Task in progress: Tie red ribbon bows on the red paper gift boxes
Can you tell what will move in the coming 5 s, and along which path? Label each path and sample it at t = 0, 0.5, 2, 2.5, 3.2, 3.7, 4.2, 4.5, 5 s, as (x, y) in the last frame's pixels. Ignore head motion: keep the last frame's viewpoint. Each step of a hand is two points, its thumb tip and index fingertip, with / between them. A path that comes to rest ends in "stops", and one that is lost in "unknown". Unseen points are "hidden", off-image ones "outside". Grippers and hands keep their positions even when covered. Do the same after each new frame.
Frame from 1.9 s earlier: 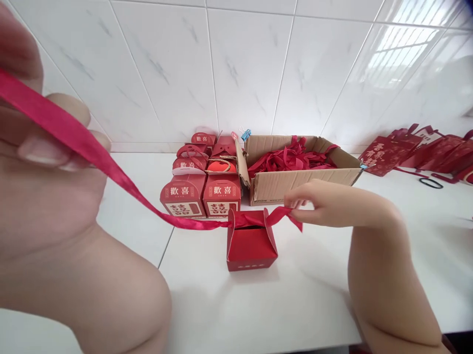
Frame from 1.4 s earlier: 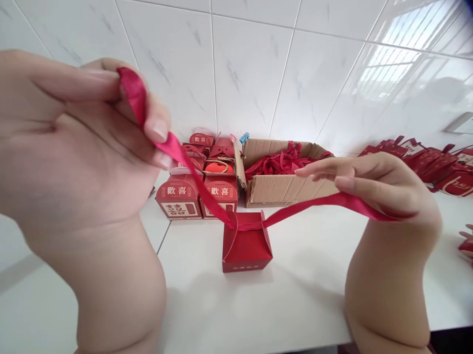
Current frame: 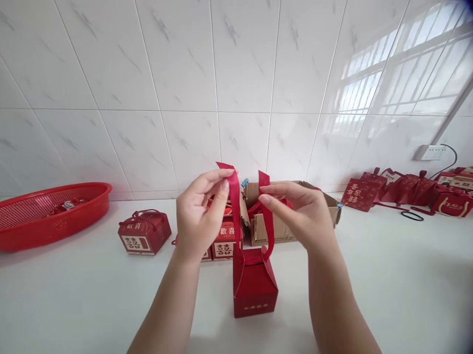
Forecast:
red satin ribbon: (237, 224) (242, 220) (235, 227) (235, 226) (235, 225) (240, 228) (268, 216) (269, 215) (272, 211)
left hand: (231, 184)/(234, 174) (246, 192)/(250, 172) (235, 180)/(235, 180) (237, 181)/(238, 180) (235, 181)/(233, 179) (243, 183)/(239, 179) (273, 199)/(269, 197) (274, 202)/(261, 196) (272, 207)/(264, 200)
right hand: (262, 199)/(260, 192) (248, 205)/(245, 211) (277, 195)/(277, 177) (281, 195)/(278, 175) (286, 195)/(280, 178) (282, 193)/(277, 175) (271, 206)/(264, 194) (272, 197)/(264, 201) (272, 191)/(268, 201)

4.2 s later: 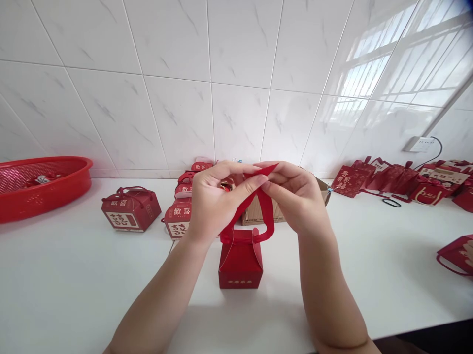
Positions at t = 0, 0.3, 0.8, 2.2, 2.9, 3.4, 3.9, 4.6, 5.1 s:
red satin ribbon: (260, 193) (260, 192) (264, 189) (246, 196) (253, 189) (247, 212) (243, 238) (244, 247) (243, 248)
left hand: (266, 174)/(263, 173) (267, 179)/(253, 173) (264, 184)/(257, 179) (249, 196)/(246, 189) (231, 180)/(234, 174) (198, 200)/(195, 194) (167, 222)/(161, 216) (150, 247)/(144, 237) (190, 243)/(191, 234)
right hand: (264, 182)/(257, 169) (265, 173)/(257, 177) (266, 168)/(261, 179) (257, 191)/(248, 196) (280, 184)/(272, 182) (303, 209)/(296, 210) (319, 238)/(317, 245) (330, 259)/(336, 273) (304, 245)/(301, 233)

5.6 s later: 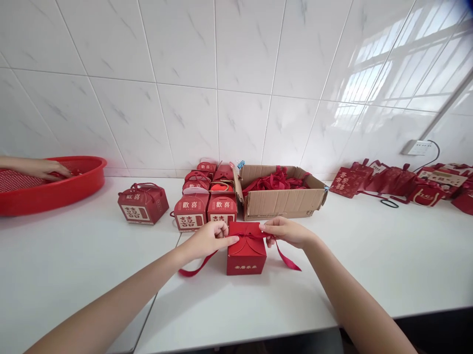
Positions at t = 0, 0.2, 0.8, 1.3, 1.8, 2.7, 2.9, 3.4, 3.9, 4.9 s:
red satin ribbon: (247, 235) (251, 231) (255, 223) (254, 227) (252, 228) (253, 221) stops
left hand: (240, 237)/(221, 239) (240, 238)/(227, 232) (250, 216)/(248, 221) (252, 217)/(247, 224) (241, 238)/(223, 238) (248, 202)/(243, 206) (257, 221)/(253, 226) (251, 225)/(250, 222) (255, 227)/(250, 220) (251, 220)/(253, 213)
right hand: (260, 227)/(268, 241) (264, 220)/(268, 230) (264, 224)/(260, 223) (252, 228)/(248, 232) (253, 225)/(250, 227) (253, 223)/(253, 236) (254, 223)/(254, 233) (255, 222)/(256, 223) (256, 225)/(253, 230) (254, 224)/(249, 232)

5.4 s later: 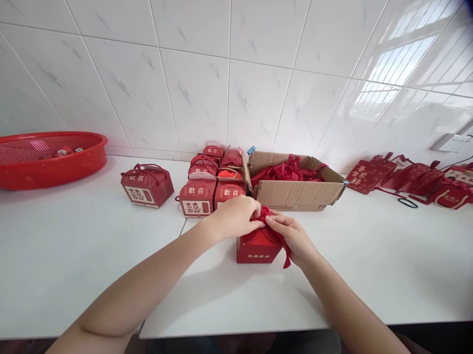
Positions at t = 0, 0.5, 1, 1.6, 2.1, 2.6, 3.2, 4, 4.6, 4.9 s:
small red cube gift box: (258, 242) (251, 237) (255, 234) (256, 235) (262, 240) (265, 240) (263, 237) (264, 234) (262, 239) (263, 239)
red satin ribbon: (265, 216) (266, 214) (264, 213) (266, 215) (275, 219) (272, 220) (269, 219) (272, 216) (269, 223) (268, 224)
left hand: (263, 222)/(255, 223) (262, 213)/(260, 218) (259, 213)/(258, 218) (258, 214)/(263, 215) (266, 217)/(271, 217) (269, 214)/(272, 209) (258, 214)/(263, 214) (272, 211)/(258, 218) (277, 209)/(260, 220) (275, 213)/(257, 218)
right hand: (268, 216)/(260, 222) (271, 212)/(263, 219) (272, 212)/(267, 220) (275, 216)/(274, 211) (280, 217)/(270, 203) (285, 220)/(271, 217) (285, 222)/(272, 212) (280, 213)/(282, 217) (286, 224)/(269, 223) (286, 227)/(266, 222)

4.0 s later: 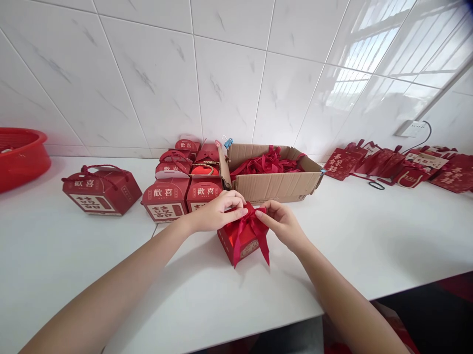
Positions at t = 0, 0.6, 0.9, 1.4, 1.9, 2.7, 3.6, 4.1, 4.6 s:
small red cube gift box: (241, 237) (240, 242) (240, 242) (242, 242) (241, 243) (243, 243) (243, 242) (242, 242) (248, 243)
red satin ribbon: (249, 216) (246, 224) (245, 225) (246, 225) (244, 231) (246, 229) (245, 229) (245, 229) (252, 229)
left hand: (249, 210)/(235, 219) (254, 209)/(237, 221) (252, 212)/(233, 220) (249, 210)/(231, 218) (251, 217)/(235, 225) (252, 213)/(232, 219) (243, 219)/(225, 224) (243, 224)/(224, 225) (252, 222)/(233, 229)
right hand: (257, 212)/(260, 216) (265, 223)/(246, 223) (265, 226)/(243, 223) (270, 229)/(245, 222) (269, 233)/(243, 231) (270, 230)/(247, 216) (264, 227)/(269, 229) (263, 228)/(273, 235) (252, 219)/(275, 224)

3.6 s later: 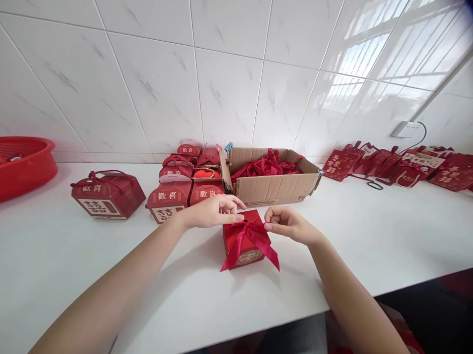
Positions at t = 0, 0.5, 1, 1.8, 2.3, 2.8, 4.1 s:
small red cube gift box: (245, 241) (244, 241) (250, 242) (252, 240) (253, 240) (254, 240) (271, 228)
red satin ribbon: (246, 229) (247, 229) (253, 228) (253, 227) (255, 225) (261, 223) (273, 219)
right hand: (264, 226)/(270, 229) (263, 227)/(273, 234) (253, 220)/(275, 224) (253, 222)/(274, 228) (255, 221)/(275, 226) (271, 200)/(278, 215) (296, 241)/(282, 210)

